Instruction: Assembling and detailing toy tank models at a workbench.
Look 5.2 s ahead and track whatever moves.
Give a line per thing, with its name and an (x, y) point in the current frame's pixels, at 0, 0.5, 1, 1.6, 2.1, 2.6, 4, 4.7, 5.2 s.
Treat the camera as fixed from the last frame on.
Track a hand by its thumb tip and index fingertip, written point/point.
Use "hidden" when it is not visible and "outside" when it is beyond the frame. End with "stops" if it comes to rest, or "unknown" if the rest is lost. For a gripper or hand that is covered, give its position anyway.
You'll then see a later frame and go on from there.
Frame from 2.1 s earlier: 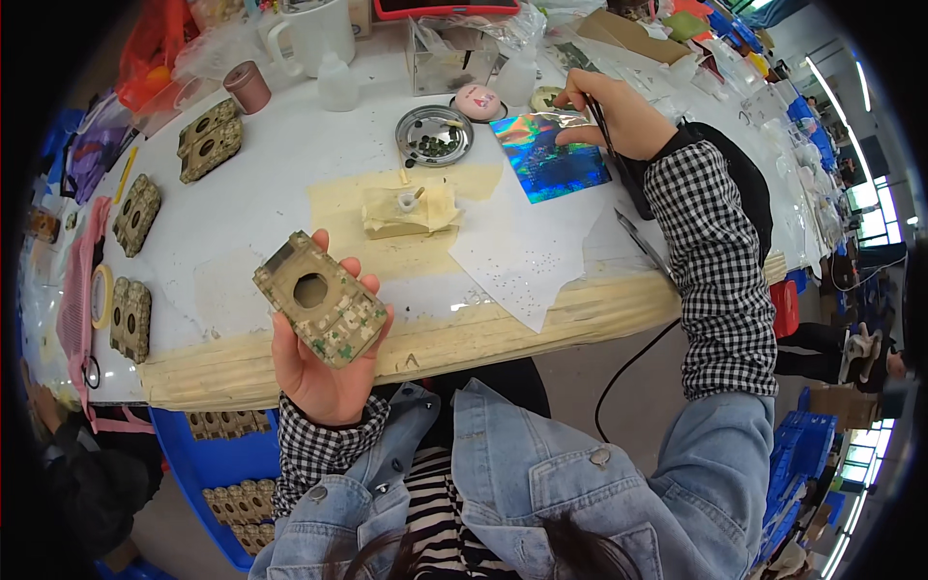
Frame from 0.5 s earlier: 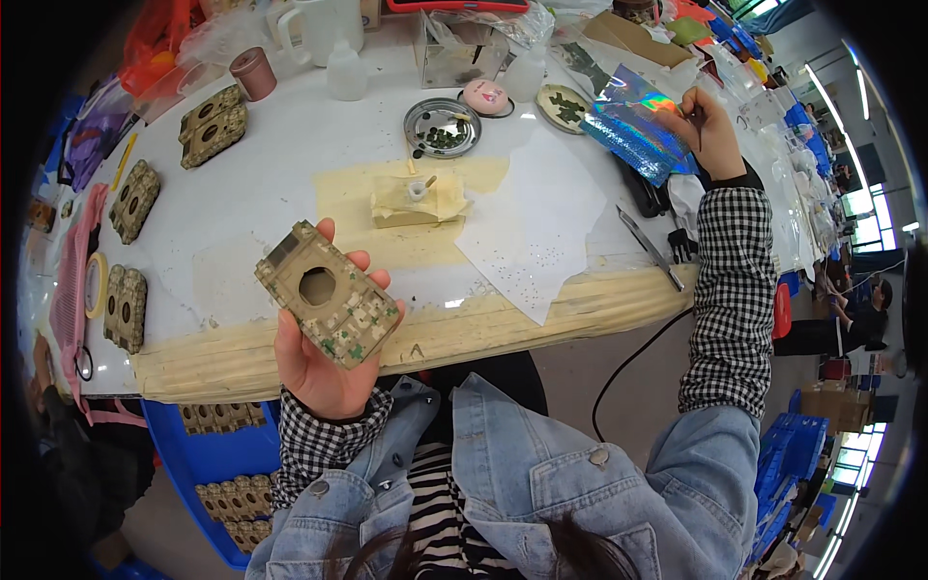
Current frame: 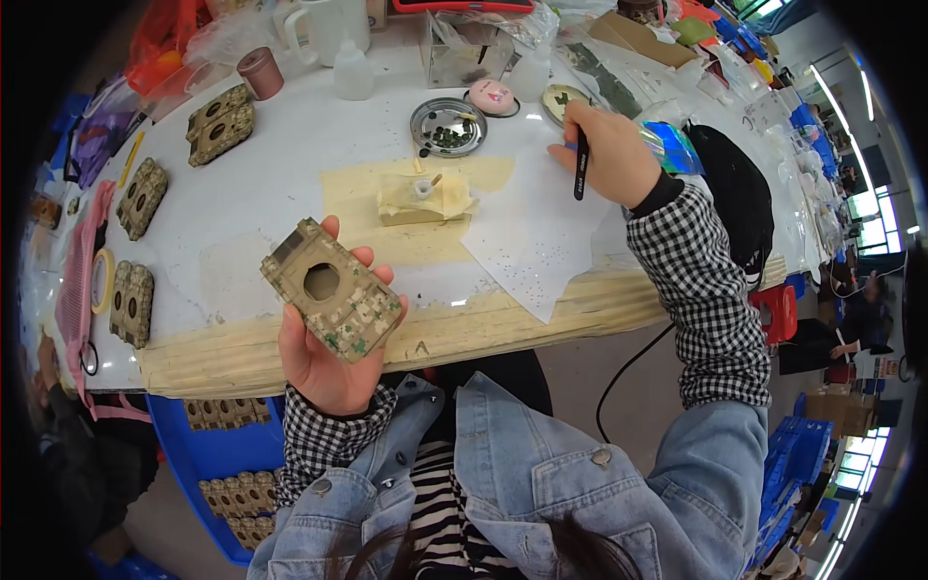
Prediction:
camouflage toy tank hull: hidden (336, 293) (334, 290) (361, 263) (370, 266) (375, 264) hidden (375, 263) (366, 268)
black tweezers: (581, 162) (565, 148) (637, 145) (519, 214) (511, 211) (516, 261) (505, 255) (506, 254) (495, 225)
white paper sheet with tiny sequins: (534, 232) (542, 210) (530, 202) stops
wooden glue toothpick: (434, 181) (434, 181) (434, 181) (434, 181) (438, 177) (434, 241) (459, 237) (468, 233) (462, 172)
right hand: (563, 150)/(579, 133) (560, 132)/(556, 123) (581, 107)/(592, 108) (459, 175)/(460, 153) (453, 181)/(456, 161) (431, 236)/(432, 219) (434, 232)/(438, 226) (435, 225)/(436, 220) (448, 169)/(458, 155)

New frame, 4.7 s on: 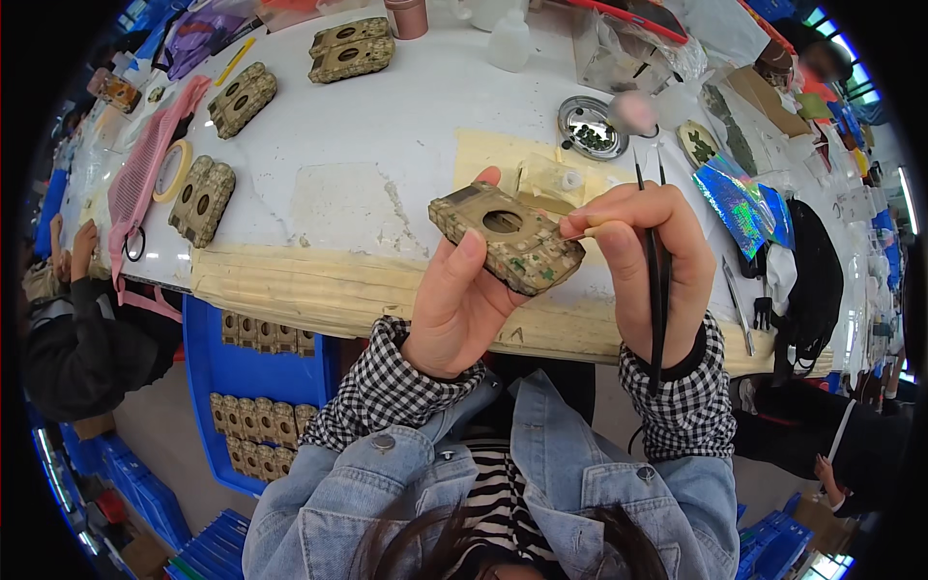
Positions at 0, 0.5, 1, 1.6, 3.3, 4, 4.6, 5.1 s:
camouflage toy tank hull: (506, 236) (497, 238) (512, 289) (600, 323) stops
black tweezers: (655, 273) (632, 239) (758, 327) (716, 309) (721, 282) stops
wooden glue toothpick: (580, 235) (582, 174) (488, 163) stops
left hand: (463, 218)/(495, 176) (455, 224)/(492, 176) (450, 289)/(527, 222) (578, 337)/(616, 273) (578, 353)/(616, 276) unknown
right hand: (600, 222)/(599, 218) (604, 171)/(619, 163) (791, 339)/(756, 250) (689, 293)/(690, 269) (702, 265)/(685, 258) unknown

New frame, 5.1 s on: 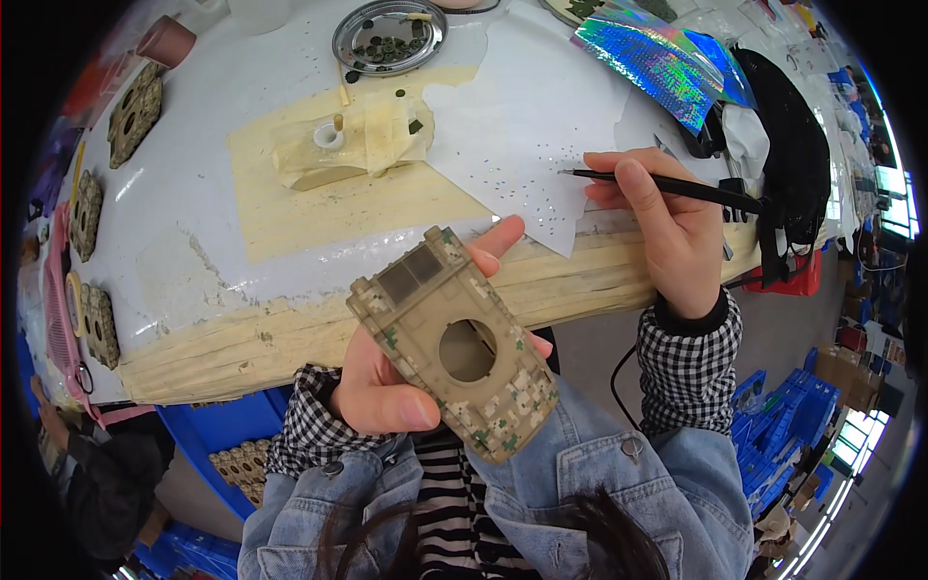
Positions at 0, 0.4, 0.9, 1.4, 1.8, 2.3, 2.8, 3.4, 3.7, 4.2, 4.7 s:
camouflage toy tank hull: (455, 345) (455, 345) (454, 346) (456, 346) (457, 346) (457, 346) (456, 347) (431, 299) (417, 288) (412, 292) (406, 296)
black tweezers: (667, 186) (667, 186) (667, 184) (667, 183) (668, 182) (668, 182) (669, 182) (686, 331) (603, 421) (581, 422) (571, 423)

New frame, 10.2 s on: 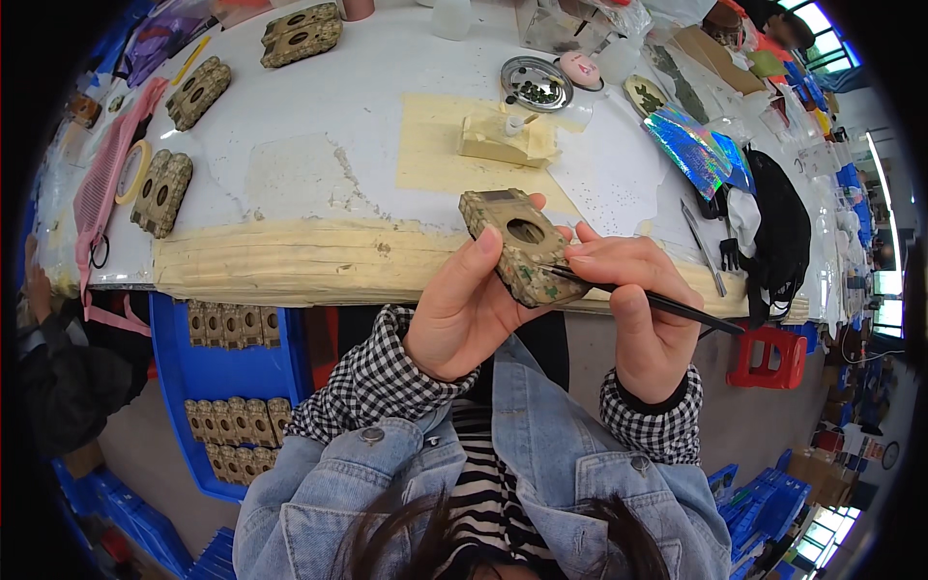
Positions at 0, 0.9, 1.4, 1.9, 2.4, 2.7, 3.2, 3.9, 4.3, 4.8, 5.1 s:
camouflage toy tank hull: (523, 246) (524, 248) (523, 247) (523, 248) (523, 248) (523, 254) (510, 259) stops
black tweezers: hidden (644, 297) (645, 296) (645, 312) (652, 309) (649, 315) (623, 335) (614, 345) (616, 362) (620, 359) (624, 353)
left hand: (472, 215)/(539, 202) (484, 222)/(541, 203) (475, 217)/(538, 204) (479, 218)/(539, 204) (483, 223)/(533, 200) (498, 241)/(511, 188) (502, 293)/(502, 192) (499, 297)/(499, 193) stops

